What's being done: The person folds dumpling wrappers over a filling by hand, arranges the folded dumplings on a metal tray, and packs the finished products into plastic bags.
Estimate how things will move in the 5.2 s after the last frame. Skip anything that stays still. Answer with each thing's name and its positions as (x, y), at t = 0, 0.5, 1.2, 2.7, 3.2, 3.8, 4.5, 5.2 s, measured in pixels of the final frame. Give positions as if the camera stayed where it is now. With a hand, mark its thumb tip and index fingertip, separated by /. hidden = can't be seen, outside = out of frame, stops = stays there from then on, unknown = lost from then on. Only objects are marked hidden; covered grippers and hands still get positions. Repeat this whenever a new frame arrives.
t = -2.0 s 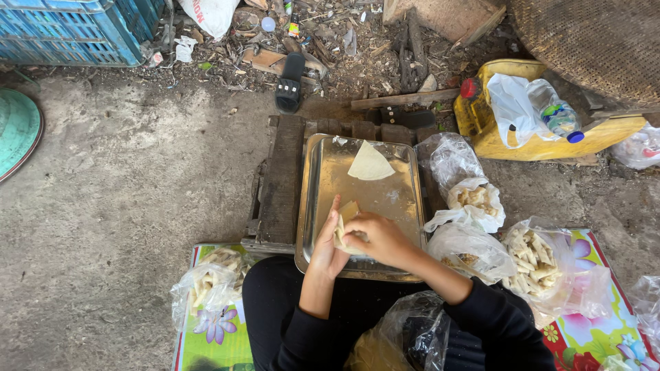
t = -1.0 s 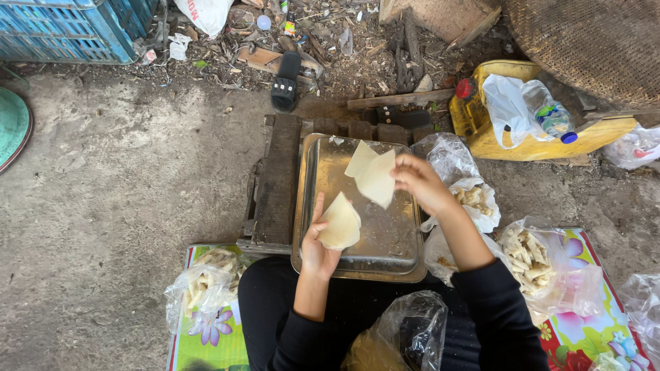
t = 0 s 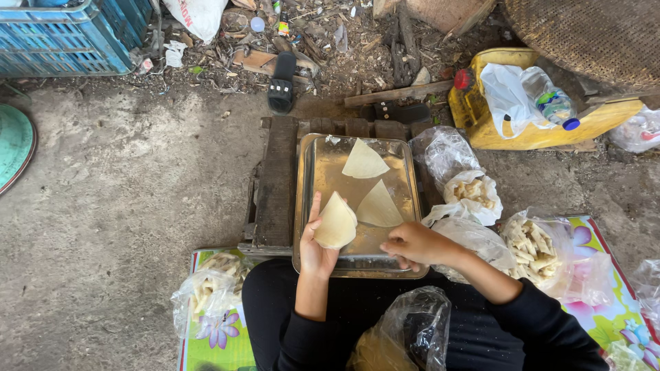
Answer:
triangular dumpling wrapper: (378, 206) (378, 207) (361, 175) stops
triangular dumpling wrapper: hidden hidden hidden hidden (341, 224) (352, 223) (367, 191) (363, 191)
stack of dumpling wrappers: (335, 223) (336, 223) (337, 223) (335, 224) (339, 220) (347, 228) (340, 217) (323, 222)
left hand: (320, 221)/(319, 192) (320, 220)/(320, 192) (321, 219)/(322, 191) (317, 217)/(321, 193) (336, 224)/(321, 192) (347, 230)/(327, 196) (331, 222)/(330, 215) (303, 218)/(309, 219)
right hand: (386, 241)/(393, 253) (380, 190)/(379, 185) (370, 157)/(361, 151) (346, 241)/(342, 229) (340, 238)/(337, 228) (358, 222)/(353, 218) (378, 194)/(378, 178) (381, 201)/(379, 193)

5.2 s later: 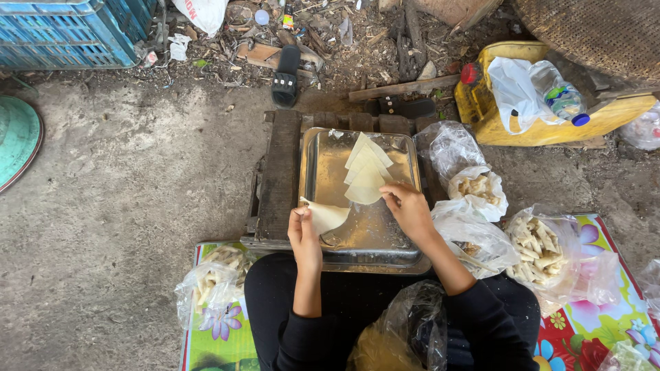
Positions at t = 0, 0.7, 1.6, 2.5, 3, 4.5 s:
triangular dumpling wrapper: hidden hidden (365, 216) (389, 238) (388, 209) (370, 206)
stack of dumpling wrappers: (326, 216) (332, 216) (338, 214) (320, 221) (313, 225) (356, 234)
left hand: (306, 212)/(312, 213) (316, 217)/(320, 207) (327, 215)/(326, 208) (301, 216)/(298, 209) (292, 216)/(291, 210) (355, 233)/(352, 221)
right hand: (384, 195)/(382, 187) (378, 208)/(373, 188) (391, 226)/(382, 204) (419, 258)/(403, 231) (399, 205)/(398, 201) (360, 238)/(358, 224)

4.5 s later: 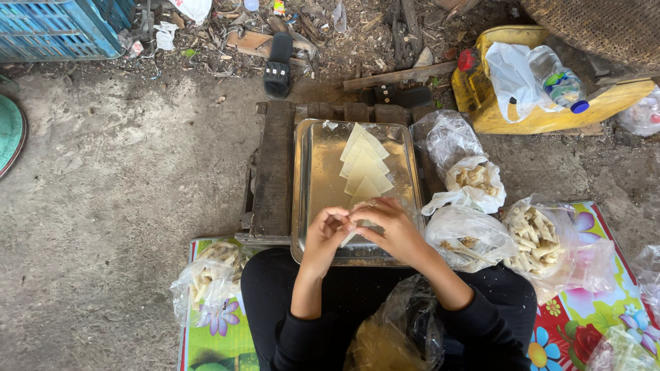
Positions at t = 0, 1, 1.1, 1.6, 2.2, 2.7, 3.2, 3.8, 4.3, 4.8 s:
triangular dumpling wrapper: hidden hidden hidden hidden hidden (359, 240) (369, 237) (365, 192) (363, 214) (366, 221)
stack of dumpling wrappers: (351, 227) (361, 244) (365, 246) (360, 237) (359, 251) (346, 238) (319, 218) (321, 209) (314, 205) (314, 205)
left hand: (350, 225)/(347, 214) (352, 232)/(356, 233) (351, 232)/(358, 231) (355, 232)/(355, 233) (354, 235)/(360, 235) (332, 218)/(336, 223) (318, 212)/(306, 202) (327, 211)/(315, 191) (345, 231)/(354, 221) (349, 224)/(344, 205)
right hand: (355, 231)/(352, 217) (367, 234)/(367, 226) (367, 232)/(369, 224) (371, 227)/(378, 220) (366, 242)/(366, 235) (366, 249)/(370, 244) (379, 227)/(383, 219) (368, 203)/(368, 195) (369, 244)/(360, 233) (367, 188)/(362, 178)

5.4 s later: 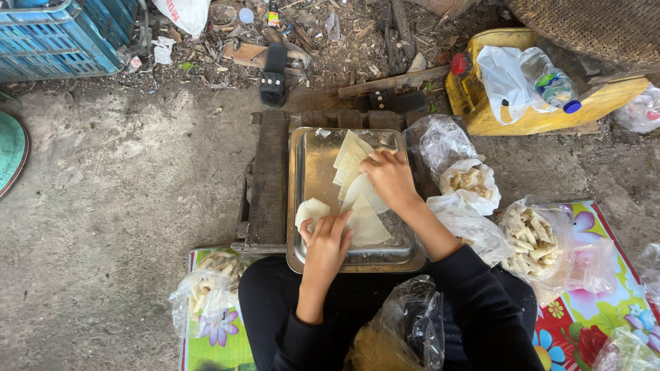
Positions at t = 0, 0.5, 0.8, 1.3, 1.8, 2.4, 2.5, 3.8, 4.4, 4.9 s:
triangular dumpling wrapper: (366, 225) (365, 221) (365, 220) (369, 211) stops
stack of dumpling wrappers: (311, 213) (311, 213) (311, 213) (311, 213) (315, 215) (360, 263) (352, 263) (373, 222) (374, 226) (373, 235)
left hand: (351, 232)/(349, 211) (350, 228)/(352, 215) (351, 227)/(352, 220) (355, 221)/(354, 220) (337, 228)/(324, 211) (347, 247)/(350, 243) (348, 245)/(354, 240) (359, 243)/(358, 241) (356, 249)/(354, 245) (355, 257)/(352, 244)
right hand: (368, 174)/(365, 171) (382, 243)/(385, 226) (383, 236)/(388, 235) (388, 227)/(393, 225) (395, 235)/(395, 226) (372, 264)/(376, 227) (368, 263)/(367, 248) (389, 230)/(391, 210) (390, 236)/(391, 226) (513, 208)/(507, 194)

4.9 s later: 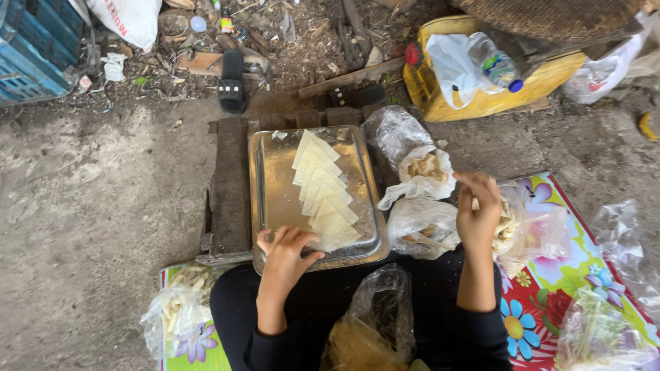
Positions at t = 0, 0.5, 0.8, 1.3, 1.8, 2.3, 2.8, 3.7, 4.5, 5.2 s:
left hand: (323, 255)/(318, 242) (305, 232)/(301, 223) (302, 229)/(299, 220) (302, 227)/(299, 218) (306, 227)/(303, 218) (306, 227)/(303, 218) (312, 227)/(308, 211) (324, 230)/(313, 208) stops
right hand: (466, 189)/(459, 176) (425, 176)/(427, 169) (426, 175)/(426, 172) (437, 176)/(426, 165) (434, 178)/(431, 172) (426, 182)/(430, 180) (413, 186)/(402, 175) (355, 205)/(326, 184) (353, 198)/(320, 196) (344, 176)/(314, 178)

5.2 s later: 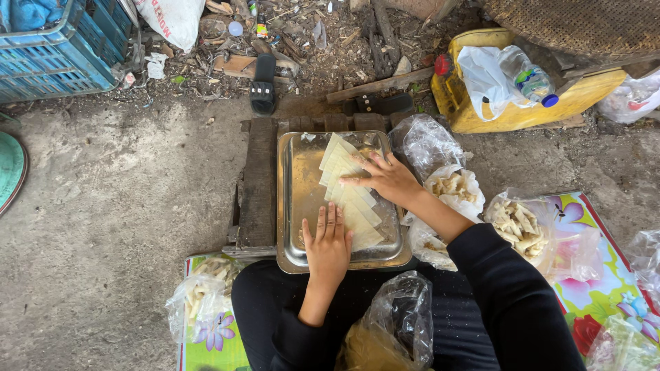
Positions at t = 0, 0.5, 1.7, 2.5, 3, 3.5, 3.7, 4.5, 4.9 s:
triangular dumpling wrapper: (339, 147) (339, 147) (351, 134) (356, 132) (345, 137) (358, 135) (357, 138) (355, 150) (355, 150)
triangular dumpling wrapper: (339, 163) (339, 163) (352, 148) (313, 159) (308, 152) (351, 147) stops
left hand: (350, 231)/(338, 208) (351, 230)/(338, 208) (335, 150)/(333, 136) (296, 164)/(293, 160) (299, 168)/(299, 157) (343, 144)/(342, 144) (344, 147)/(342, 146) (335, 158)/(342, 151) (329, 171)/(334, 160)
right hand: (371, 180)/(340, 180) (364, 159)/(337, 161) (377, 158)/(350, 139) (347, 160)/(316, 146) (363, 139)/(343, 119) (469, 190)/(451, 176) (471, 196)/(450, 181) (483, 205)/(465, 199) (412, 157)/(386, 144)

